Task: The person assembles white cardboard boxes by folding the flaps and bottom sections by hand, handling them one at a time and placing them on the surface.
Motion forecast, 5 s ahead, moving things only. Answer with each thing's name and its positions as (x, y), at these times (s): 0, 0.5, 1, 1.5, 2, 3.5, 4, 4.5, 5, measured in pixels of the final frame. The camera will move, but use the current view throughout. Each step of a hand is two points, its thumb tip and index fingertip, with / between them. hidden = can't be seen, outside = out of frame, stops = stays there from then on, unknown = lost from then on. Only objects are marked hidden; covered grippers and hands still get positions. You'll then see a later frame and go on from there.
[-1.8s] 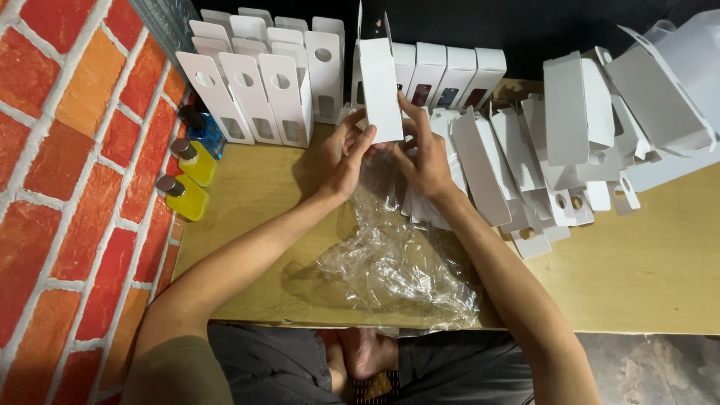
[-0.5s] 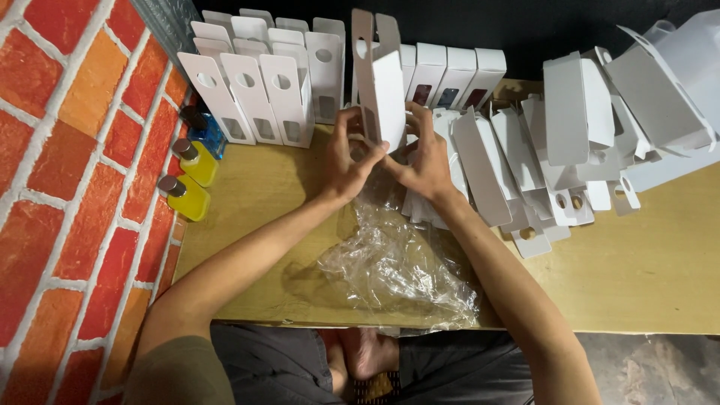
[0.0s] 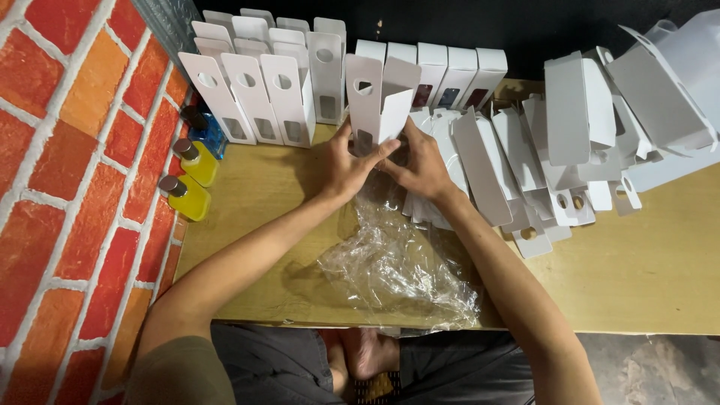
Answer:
white cardboard window box: (379, 108) (383, 114) (380, 109) (383, 120) (383, 134) (385, 141) (384, 137) (388, 136) (387, 147)
left hand: (406, 142)/(379, 123) (407, 142)/(380, 119) (398, 141)/(371, 112) (407, 157)/(380, 117) (388, 158)/(381, 107) (391, 159)/(386, 110) (381, 151)/(359, 95) (402, 161)/(392, 106) (396, 167)/(398, 123)
right hand: (368, 163)/(384, 132) (372, 160)/(389, 137) (365, 162)/(383, 129) (369, 158)/(389, 112) (373, 164)/(384, 124) (369, 160)/(378, 119) (379, 157)/(388, 121) (381, 156)/(394, 121) (375, 159)/(379, 124)

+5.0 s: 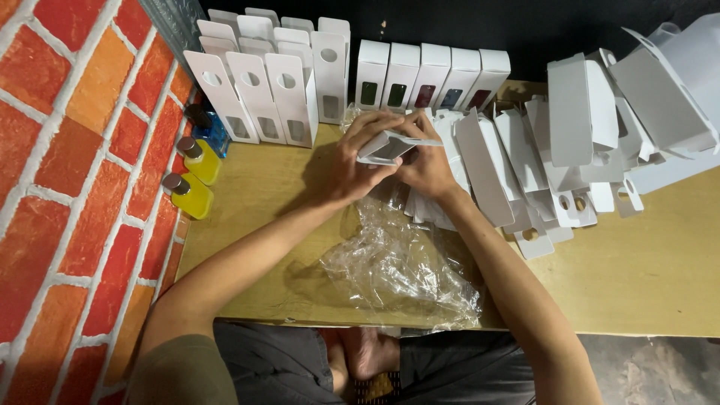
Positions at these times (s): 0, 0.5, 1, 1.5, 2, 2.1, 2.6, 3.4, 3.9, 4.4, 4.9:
left hand: (399, 167)/(401, 122) (401, 161)/(394, 119) (404, 159)/(394, 130) (403, 158)/(394, 131) (404, 160)/(394, 130) (405, 160)/(393, 128) (405, 160)/(393, 131) (405, 160)/(395, 133) (402, 161)/(392, 135) (405, 159)/(393, 130) (406, 159)/(392, 128)
right hand: (378, 159)/(382, 124) (372, 161)/(378, 131) (370, 161)/(381, 137) (372, 164)/(385, 137) (373, 166)/(381, 136) (371, 166)/(379, 134) (373, 166)/(381, 135) (373, 166)/(381, 136) (375, 164)/(383, 139) (373, 167)/(380, 139) (367, 167)/(376, 131)

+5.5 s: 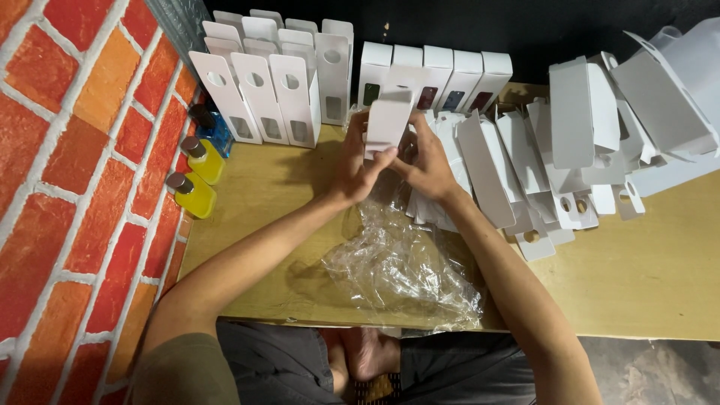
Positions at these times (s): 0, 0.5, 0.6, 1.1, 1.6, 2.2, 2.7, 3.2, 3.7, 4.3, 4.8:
left hand: (401, 145)/(385, 115) (389, 136)/(385, 113) (392, 137)/(388, 112) (394, 139)/(381, 111) stops
right hand: (381, 155)/(390, 121) (380, 153)/(388, 125) (378, 153)/(386, 126) (379, 152)/(385, 141) (377, 153)/(383, 134) (376, 153)/(385, 131) stops

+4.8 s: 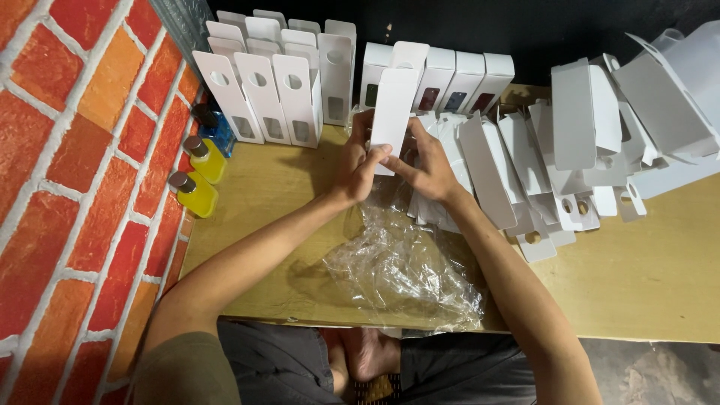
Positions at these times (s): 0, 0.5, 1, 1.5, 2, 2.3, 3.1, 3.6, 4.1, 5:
white cardboard window box: (394, 115) (394, 115) (397, 115) (404, 122) (404, 121) (404, 121) (407, 119) (414, 127) (408, 141) (408, 141)
right hand: (381, 154)/(390, 130) (380, 153)/(387, 130) (400, 145)/(396, 118) (399, 149)/(404, 127) (395, 142)/(397, 133) (394, 143)/(395, 126) (403, 142)/(405, 120) (390, 154)/(408, 121) (403, 141)/(428, 118) (393, 139)/(413, 99)

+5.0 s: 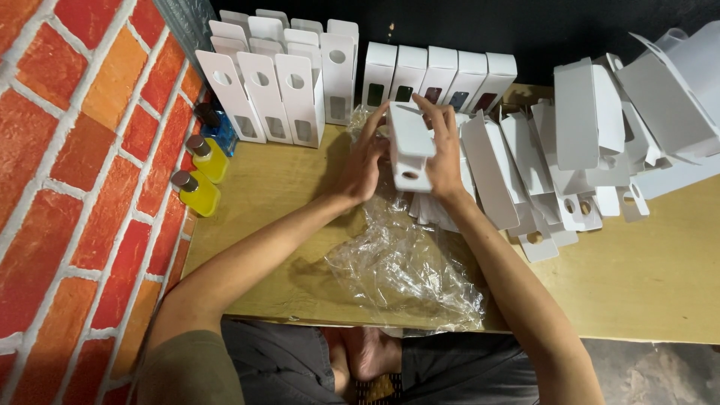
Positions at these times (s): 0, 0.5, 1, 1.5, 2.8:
white cardboard window box: (409, 142) (409, 142) (409, 143) (409, 143) (359, 104)
left hand: (390, 137)/(394, 105) (389, 132)/(395, 103) (385, 131)/(394, 103) (388, 131)/(396, 103) (403, 176)/(404, 167)
right hand: (395, 140)/(415, 99) (386, 152)/(412, 106) (386, 152)/(409, 110) (389, 147)/(409, 110) (342, 137)/(367, 116)

